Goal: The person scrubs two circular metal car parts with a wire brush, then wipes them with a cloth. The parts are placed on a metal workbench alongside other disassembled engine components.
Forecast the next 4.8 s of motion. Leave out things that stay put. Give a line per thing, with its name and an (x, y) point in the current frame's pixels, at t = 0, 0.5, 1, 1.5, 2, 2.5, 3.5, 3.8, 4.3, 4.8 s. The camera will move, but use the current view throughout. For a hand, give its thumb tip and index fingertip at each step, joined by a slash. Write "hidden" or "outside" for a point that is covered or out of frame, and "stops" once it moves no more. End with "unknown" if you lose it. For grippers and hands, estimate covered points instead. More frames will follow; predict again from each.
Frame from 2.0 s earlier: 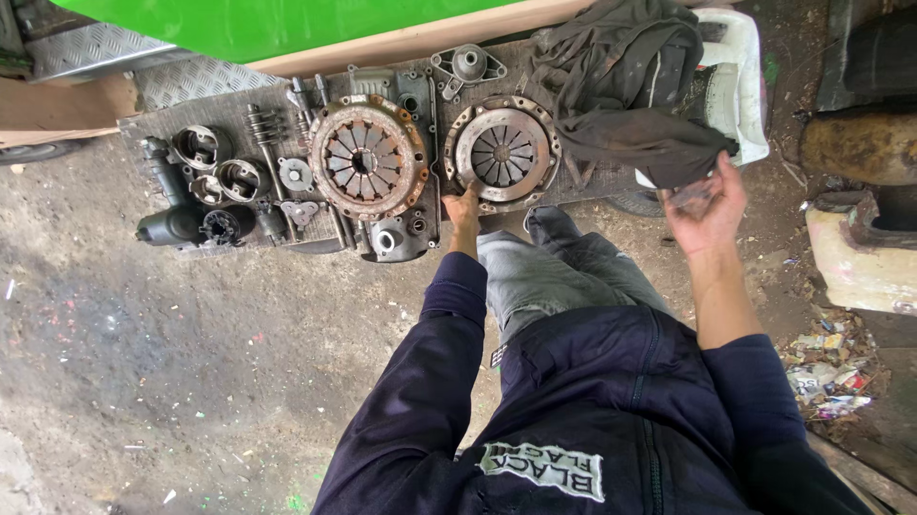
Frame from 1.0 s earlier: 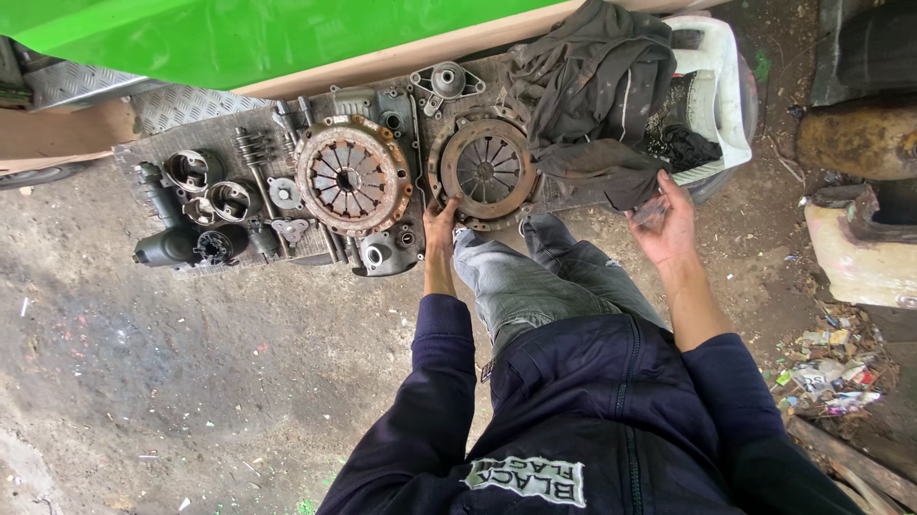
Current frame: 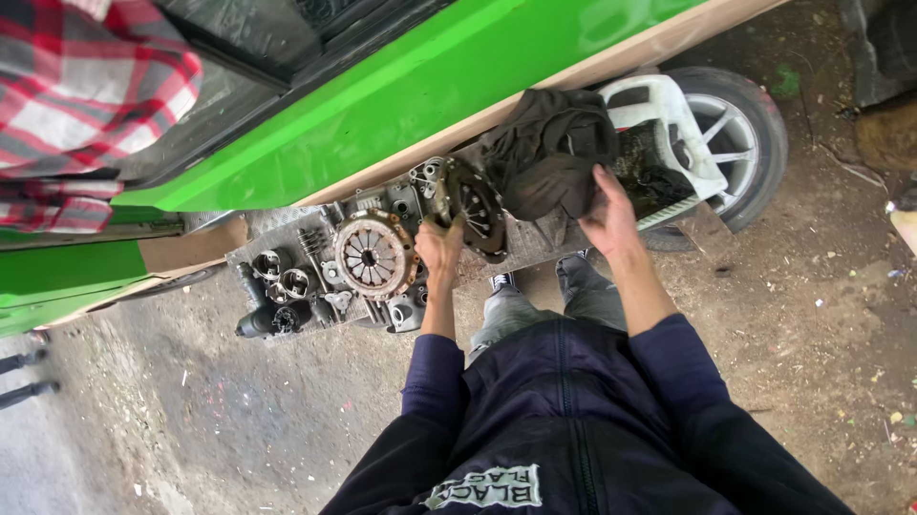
dark clutch pressure plate: (473, 210) (437, 223) (422, 230) (410, 227) (398, 217) (411, 226) (414, 232) (414, 233) (413, 228) (417, 236)
large dark cloth: (553, 150) (543, 136) (498, 157) (505, 148) (494, 150) (499, 146) (515, 149) (512, 159) (500, 158) (517, 157)
left hand: (460, 215)/(451, 221) (425, 232)/(421, 247) (415, 240)/(403, 250) (388, 231)/(389, 239) (371, 232)/(391, 243) stops
right hand: (599, 166)/(591, 158) (550, 157)/(539, 149) (434, 233)/(438, 222) (415, 245)/(431, 234) (398, 267)/(403, 251) (392, 218)/(401, 207) (431, 246)/(449, 233) (421, 288)/(437, 266) (396, 263)/(405, 242) (420, 219)/(438, 206)

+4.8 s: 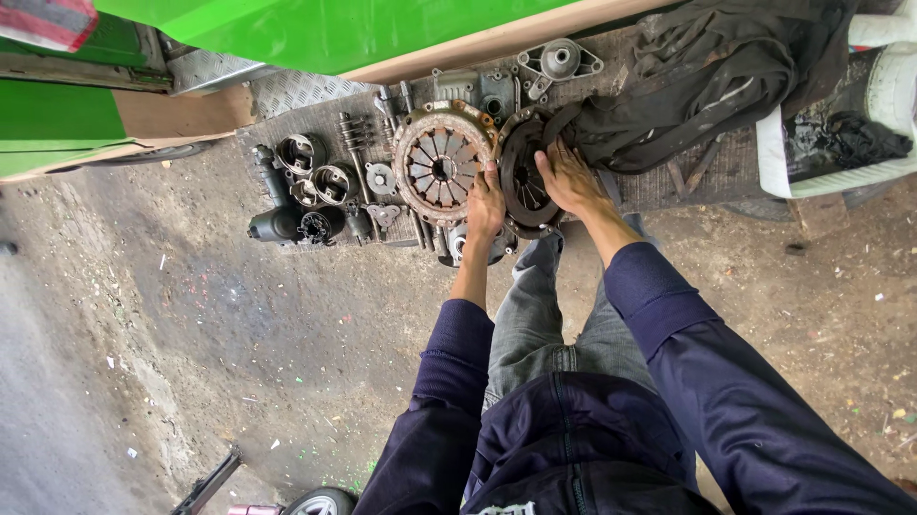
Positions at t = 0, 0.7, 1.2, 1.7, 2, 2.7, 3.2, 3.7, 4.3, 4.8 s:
large dark cloth: (702, 83) (686, 90) (683, 85) (686, 97) (689, 87) (694, 96) (668, 94) (626, 121) stops
right hand: (540, 151)/(553, 136) (526, 214)/(524, 197) (523, 166)/(526, 160) (524, 198)/(523, 187) (568, 184)/(575, 164) (672, 168)/(684, 154) (542, 167)/(548, 152) (523, 163)/(532, 146) (532, 202)/(531, 187) (533, 157)/(534, 144)

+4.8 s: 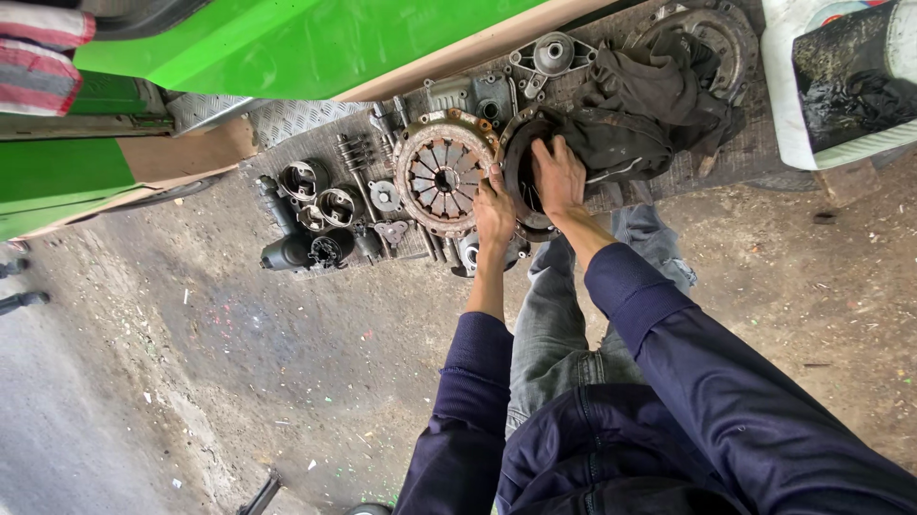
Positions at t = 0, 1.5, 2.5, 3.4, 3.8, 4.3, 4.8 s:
large dark cloth: (638, 112) (624, 116) (621, 134) (628, 119) (621, 126) (630, 131) (634, 128)
left hand: (494, 168)/(492, 187) (493, 169)/(488, 186) (496, 178)/(489, 187) (503, 174)/(492, 172) (498, 175)/(486, 178) (489, 172)/(481, 187) (488, 172)/(471, 179)
right hand: (538, 160)/(538, 146) (543, 193)/(546, 189) (523, 189)/(529, 177) (546, 177)/(546, 161) (547, 198)/(547, 177) (553, 158)/(549, 133) (567, 187)/(564, 183)

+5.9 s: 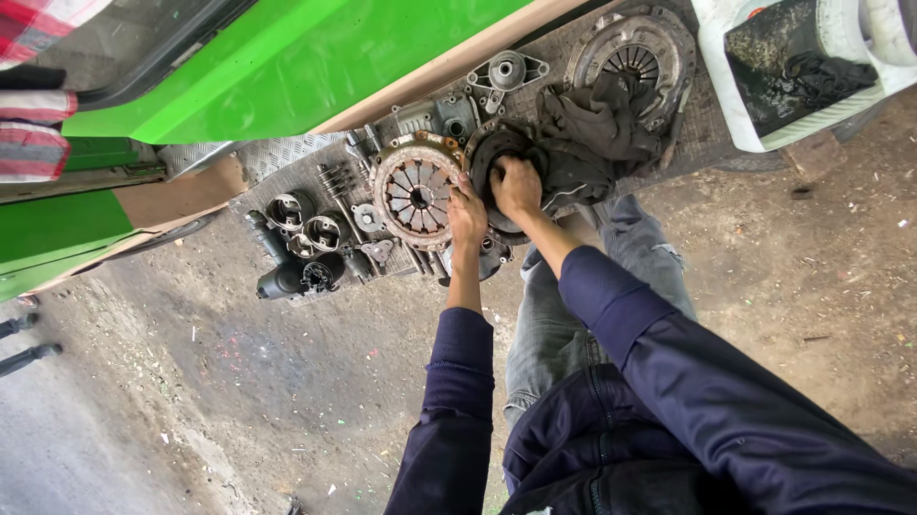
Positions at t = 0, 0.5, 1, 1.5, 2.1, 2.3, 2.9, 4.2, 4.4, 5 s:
large dark cloth: (585, 136) (582, 130) (590, 136) (586, 127) (557, 132) (567, 127) (565, 135) (587, 139) (596, 135) (607, 141)
left hand: (462, 180)/(457, 184) (454, 178)/(461, 182) (463, 191)/(469, 194) (457, 186)/(456, 191) (449, 189)/(464, 197) (451, 188)/(465, 196) (454, 174)/(465, 189) (501, 194)/(489, 195) (496, 201)/(487, 208) (494, 206)/(482, 209)
right hand: (494, 170)/(500, 160) (522, 161)/(522, 146) (490, 140)/(488, 125) (490, 117)/(494, 112) (464, 174)/(469, 169) (473, 168)/(480, 162) (509, 229)/(510, 222) (577, 152)/(587, 147) (569, 141)/(578, 130) (530, 161)/(529, 162)

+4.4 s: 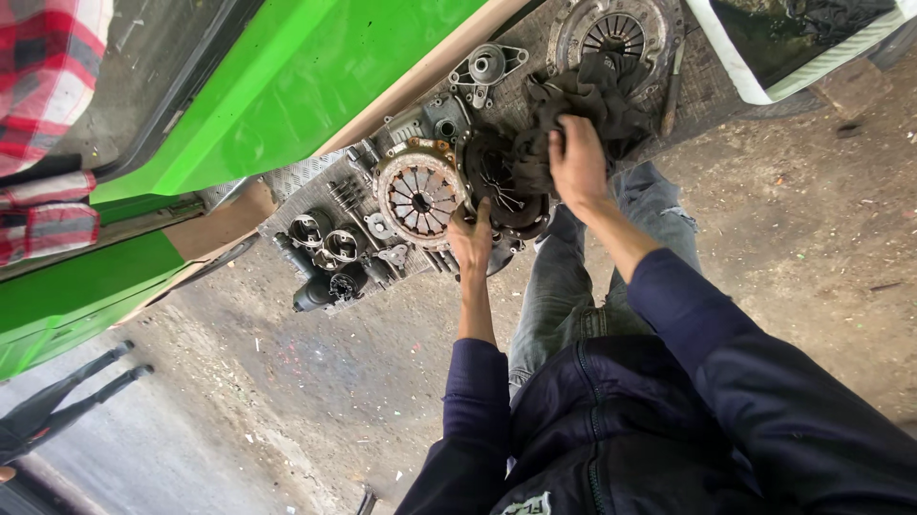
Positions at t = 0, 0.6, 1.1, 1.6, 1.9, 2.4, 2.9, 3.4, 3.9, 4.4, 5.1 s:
dark clutch pressure plate: (504, 183) (502, 184) (496, 191) (511, 171) (503, 155) (498, 160) (493, 169) (490, 175) (494, 178) stops
large dark cloth: (576, 122) (597, 121) (587, 133) (614, 122) (639, 114) (609, 132) (587, 78) stops
wire brush: hidden hidden hidden (621, 191) (621, 191) (621, 191) (621, 191) (571, 183) (563, 180) (589, 207) outside
left hand: (487, 200)/(481, 207) (485, 206)/(476, 209) (476, 200)/(472, 208) (490, 182)/(479, 195) (495, 151)/(479, 164) (468, 149)/(465, 170) (470, 175)/(463, 190) (472, 182)/(460, 199) (474, 188)/(457, 206) (477, 180)/(469, 200) (476, 188)/(459, 204)
right hand: (550, 131)/(557, 119) (520, 152)/(521, 153) (517, 171)/(522, 172) (657, 80)/(663, 81) (709, 59)/(708, 52) (553, 134)/(562, 123) outside (578, 199)/(598, 181) (559, 208)/(577, 201) (614, 237)/(631, 239) (635, 59)/(671, 59)

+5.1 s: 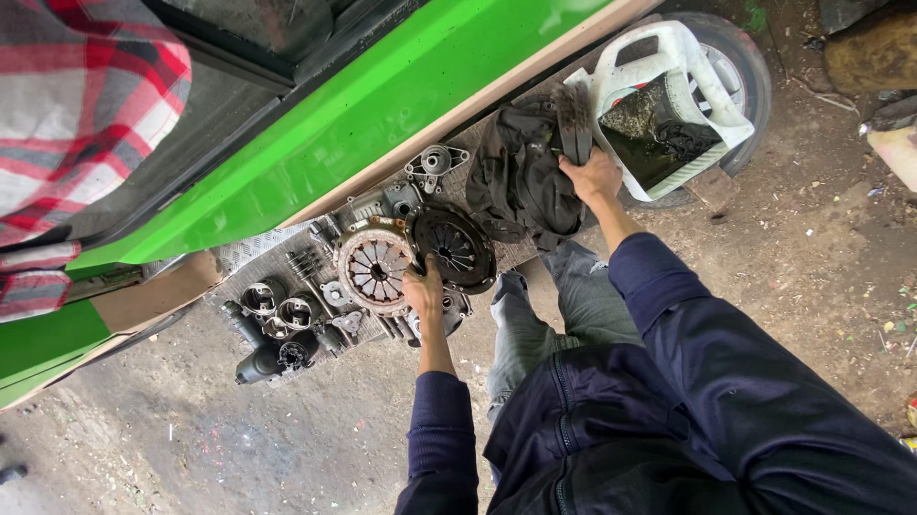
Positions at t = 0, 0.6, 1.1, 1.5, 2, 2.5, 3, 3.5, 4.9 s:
large dark cloth: (524, 175) (517, 212) (518, 207) (518, 207) (502, 196) (499, 181) (485, 194) (515, 199) (501, 203)
wire brush: (573, 122) (544, 141) (565, 120) (560, 124) (550, 132) (550, 132) (550, 132) hidden hidden
left hand: (433, 257)/(418, 271) (434, 255)/(430, 274) (435, 259)/(421, 269) (434, 255)/(422, 266) (434, 256)/(424, 265) (433, 246)/(426, 254) (431, 247)/(423, 260) (443, 243)/(428, 244) (440, 281)/(450, 287)
right hand: (559, 160)/(586, 161) (531, 182)/(554, 184) (556, 174)/(596, 155) (562, 176)/(580, 173) (509, 225)/(527, 213) (519, 217)/(525, 204) (463, 241)/(456, 235) (560, 179)/(566, 163) (486, 214)/(489, 218)

